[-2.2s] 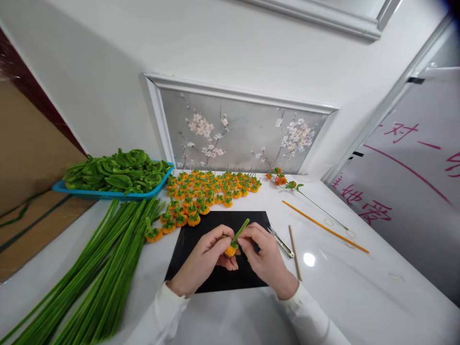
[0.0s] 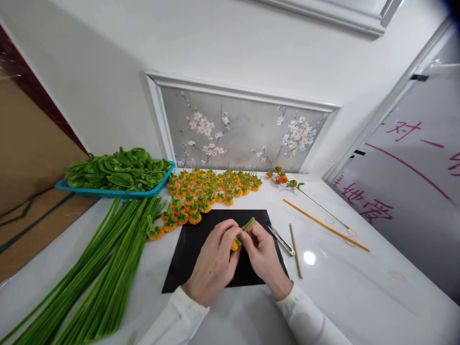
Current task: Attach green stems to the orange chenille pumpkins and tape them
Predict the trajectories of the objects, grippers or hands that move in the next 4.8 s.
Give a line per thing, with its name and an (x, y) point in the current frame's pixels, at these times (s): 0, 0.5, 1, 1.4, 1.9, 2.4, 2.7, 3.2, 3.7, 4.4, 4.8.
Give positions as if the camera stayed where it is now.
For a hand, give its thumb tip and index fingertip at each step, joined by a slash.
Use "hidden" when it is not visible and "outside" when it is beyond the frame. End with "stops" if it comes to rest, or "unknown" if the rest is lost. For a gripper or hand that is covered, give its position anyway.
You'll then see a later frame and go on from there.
orange chenille pumpkin with green stem: (235, 244) (227, 240) (229, 254) (230, 261) (231, 262) (231, 265) (232, 258) (233, 244) (226, 257) (229, 239) (227, 251)
left hand: (235, 245)/(245, 232) (236, 240)/(238, 243) (242, 247)/(236, 252) (241, 253)/(233, 257) (239, 253)/(232, 260) (243, 254)/(236, 263) (239, 244)/(242, 248) (241, 246)/(244, 242) (233, 251)/(237, 249) (238, 239)/(241, 237) (230, 241)/(229, 248)
right hand: (242, 231)/(247, 243) (241, 234)/(242, 245) (237, 240)/(239, 250) (236, 242)/(241, 252) (234, 247)/(238, 250) (235, 249)/(236, 255) (240, 242)/(239, 251) (244, 234)/(244, 242) (237, 244)/(238, 252) (241, 232)/(242, 238) (237, 241)/(238, 249)

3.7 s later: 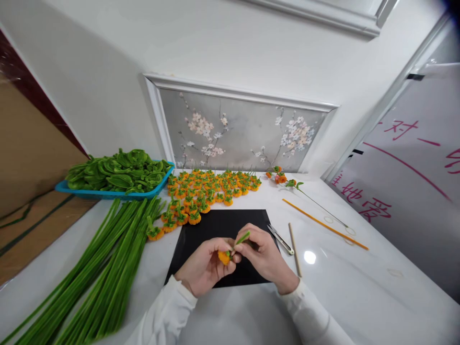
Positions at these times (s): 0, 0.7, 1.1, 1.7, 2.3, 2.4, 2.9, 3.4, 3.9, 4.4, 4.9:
orange chenille pumpkin with green stem: (225, 257) (229, 239) (226, 250) (229, 241) (226, 261) (226, 262) (230, 246) (225, 242) (227, 271) (229, 247) (223, 243)
left hand: (233, 250)/(237, 248) (237, 239)/(241, 237) (229, 241)/(228, 247) (231, 239)/(238, 236) (236, 253)/(236, 257) (236, 256)/(236, 258) (241, 250)/(242, 234) (233, 239)/(236, 243) (237, 261)/(234, 266) (238, 250)/(242, 240) (239, 243)/(238, 247)
right hand: (237, 243)/(237, 251) (240, 232)/(241, 238) (237, 241)/(237, 249) (239, 234)/(240, 241) (237, 242)/(236, 249) (236, 244)/(236, 251) (242, 235)/(246, 245) (239, 235)/(243, 244) (233, 252)/(232, 256) (241, 237)/(244, 245) (241, 238)/(236, 240)

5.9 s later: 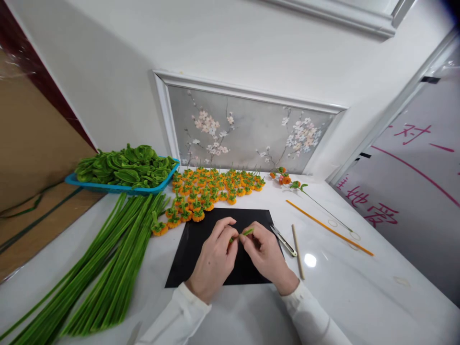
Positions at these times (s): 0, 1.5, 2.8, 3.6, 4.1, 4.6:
orange chenille pumpkin with green stem: (231, 241) hidden (232, 263) (235, 242) (227, 239) (231, 254)
left hand: (232, 236)/(241, 238) (237, 241)/(245, 246) (240, 251)/(234, 263) (238, 243)/(247, 233) (238, 238)/(239, 234) (241, 244)/(239, 237)
right hand: (244, 236)/(242, 242) (247, 236)/(240, 242) (240, 245)/(239, 252) (244, 228)/(247, 239) (241, 234)/(245, 242) (241, 238)/(243, 246)

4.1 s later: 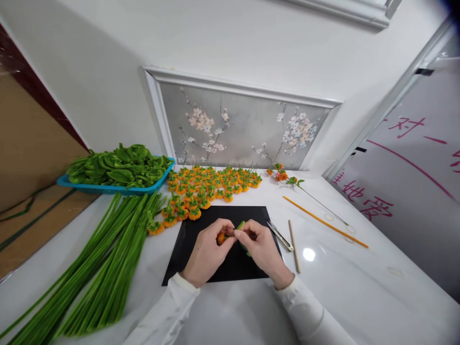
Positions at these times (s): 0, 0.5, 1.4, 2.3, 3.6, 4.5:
orange chenille pumpkin with green stem: (222, 237) (227, 252) (229, 255) (228, 264) (224, 262) (223, 262)
left hand: (233, 236)/(234, 232) (236, 241)/(234, 234) (239, 242)/(235, 234) (239, 251)/(232, 236) (237, 247)/(233, 233) (239, 246)/(236, 233)
right hand: (237, 231)/(240, 240) (236, 236)/(238, 243) (236, 236)/(238, 244) (234, 240)/(238, 248) (236, 240)/(235, 246) (236, 241)/(232, 246)

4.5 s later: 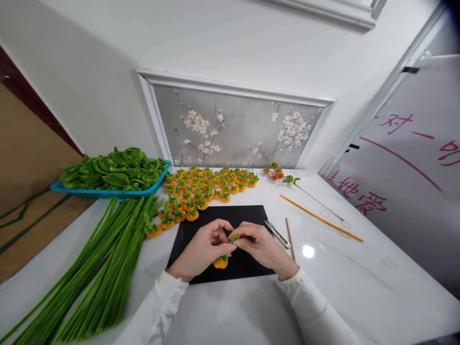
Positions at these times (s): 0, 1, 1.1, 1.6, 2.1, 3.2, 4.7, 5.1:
left hand: (237, 246)/(233, 233) (237, 242)/(236, 225) (236, 241)/(236, 225) (237, 246)/(236, 232) (236, 245)/(237, 230) (232, 237)/(232, 254) (236, 241)/(233, 250) (235, 241)/(231, 251)
right hand: (234, 241)/(230, 246) (236, 239)/(229, 235) (237, 239)/(230, 239) stops

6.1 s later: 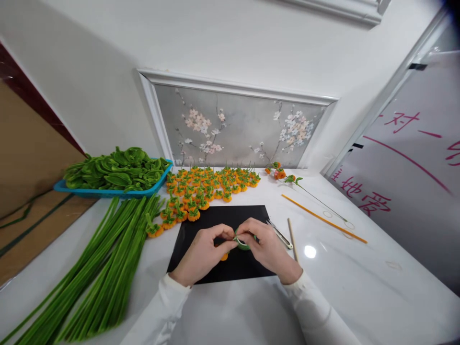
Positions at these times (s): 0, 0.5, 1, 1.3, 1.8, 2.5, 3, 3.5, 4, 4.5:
orange chenille pumpkin with green stem: (224, 256) (220, 262) (220, 262) (220, 261) (220, 263) (219, 265) (217, 271) (214, 257) (209, 263) (217, 266)
metal thread snips: (280, 235) (280, 235) (280, 235) (280, 235) (280, 235) (280, 235) (280, 235) (278, 233) (274, 230) (238, 276)
left hand: (237, 242)/(237, 242) (234, 241)/(234, 252) (236, 241)/(233, 246) (233, 241)/(232, 249) (234, 242)/(231, 257) (236, 244)/(237, 254) (238, 249)/(233, 254) (230, 236)/(227, 238) stops
right hand: (243, 233)/(237, 239) (241, 234)/(235, 243) (240, 233)/(235, 242) (239, 235)/(234, 243) (240, 237)/(238, 248) (238, 238)/(243, 251) (241, 237)/(238, 244) (286, 230)/(286, 226) (279, 231)/(279, 232) (239, 253)/(228, 274)

